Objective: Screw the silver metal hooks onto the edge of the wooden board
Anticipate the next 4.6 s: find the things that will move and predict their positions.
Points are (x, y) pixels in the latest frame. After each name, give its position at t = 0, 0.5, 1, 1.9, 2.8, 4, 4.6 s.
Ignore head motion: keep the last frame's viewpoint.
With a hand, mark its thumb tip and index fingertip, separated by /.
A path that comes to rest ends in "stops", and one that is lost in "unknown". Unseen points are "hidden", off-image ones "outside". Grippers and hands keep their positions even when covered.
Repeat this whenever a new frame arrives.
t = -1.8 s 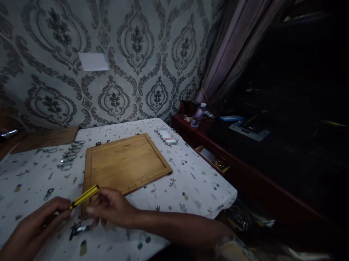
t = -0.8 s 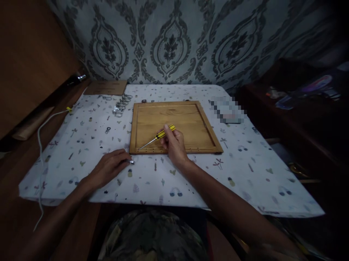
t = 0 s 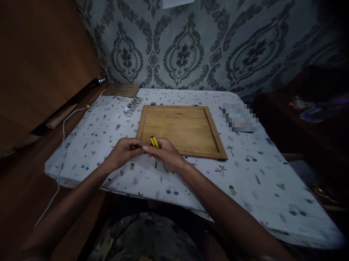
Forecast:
yellow and black screwdriver: (156, 146) (150, 150) (153, 146) (164, 134) (165, 136) stops
left hand: (146, 151)/(146, 151) (143, 150)/(140, 153) (140, 153)/(137, 154) (138, 154)/(135, 156) (142, 153)/(139, 159) stops
right hand: (140, 146)/(147, 149) (136, 153)/(143, 154) (142, 146)/(144, 151) (163, 124)/(159, 136) (164, 127)/(159, 139) (160, 131)/(155, 140) (159, 132)/(155, 141)

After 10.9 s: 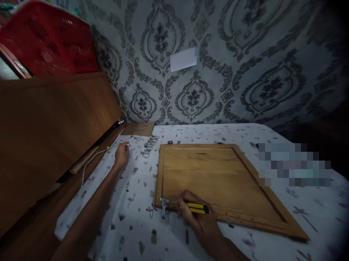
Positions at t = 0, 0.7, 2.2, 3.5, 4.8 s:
small metal screw: hidden (128, 146) (156, 183) (166, 201) (166, 200)
left hand: (128, 147)/(130, 145) (130, 147)/(128, 145) (157, 186)/(155, 184) (164, 202)/(165, 204) (165, 201)/(166, 203)

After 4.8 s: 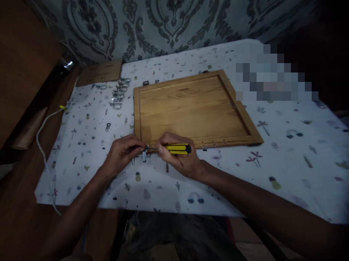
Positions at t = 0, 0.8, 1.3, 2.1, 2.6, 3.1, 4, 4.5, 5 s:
small metal screw: hidden hidden hidden hidden (91, 104) (106, 116) (143, 148) stops
left hand: (145, 147)/(146, 149) (138, 142)/(141, 144) (114, 124)/(120, 122) (89, 107)/(98, 105) (89, 106)/(94, 107) (103, 118)/(105, 118) (141, 150)/(140, 153) stops

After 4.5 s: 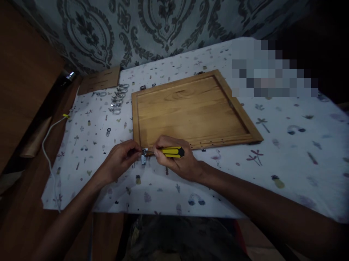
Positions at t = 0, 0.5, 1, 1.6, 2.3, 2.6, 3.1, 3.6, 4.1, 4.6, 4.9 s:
yellow and black screwdriver: (168, 152) (167, 152) (168, 152) (167, 152) (168, 152) (168, 152) (168, 152) (168, 152) (169, 149) (159, 147) (158, 147)
left hand: (141, 153)/(140, 155) (141, 152)/(140, 156) (142, 152)/(139, 156) (143, 152)/(139, 156) (146, 161)/(140, 150) (148, 164)/(144, 149) (148, 165)/(144, 149) (150, 166)/(144, 150) (151, 166)/(143, 152) stops
right hand: (154, 149)/(158, 157) (155, 149)/(159, 157) (154, 149)/(159, 157) (154, 149)/(159, 157) (153, 150)/(158, 158) (153, 149)/(157, 158) (152, 149)/(155, 157) (152, 149)/(156, 157) (153, 145)/(151, 153) (144, 143)/(149, 154) (144, 143)/(151, 154)

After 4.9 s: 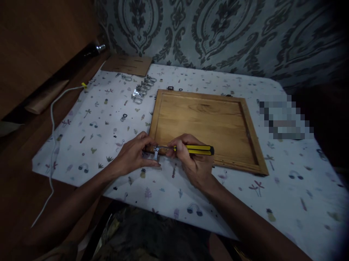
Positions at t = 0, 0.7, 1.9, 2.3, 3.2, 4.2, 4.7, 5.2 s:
yellow and black screwdriver: (187, 149) (181, 145) (173, 128) (172, 127) (175, 129) (182, 129) (181, 129) (185, 128)
right hand: (175, 140)/(173, 152) (166, 139)/(171, 149) (168, 132)/(171, 127) (163, 131)/(173, 130) (170, 130)/(176, 134) (177, 128)/(183, 134) (175, 129)/(179, 133) (181, 126)/(184, 130)

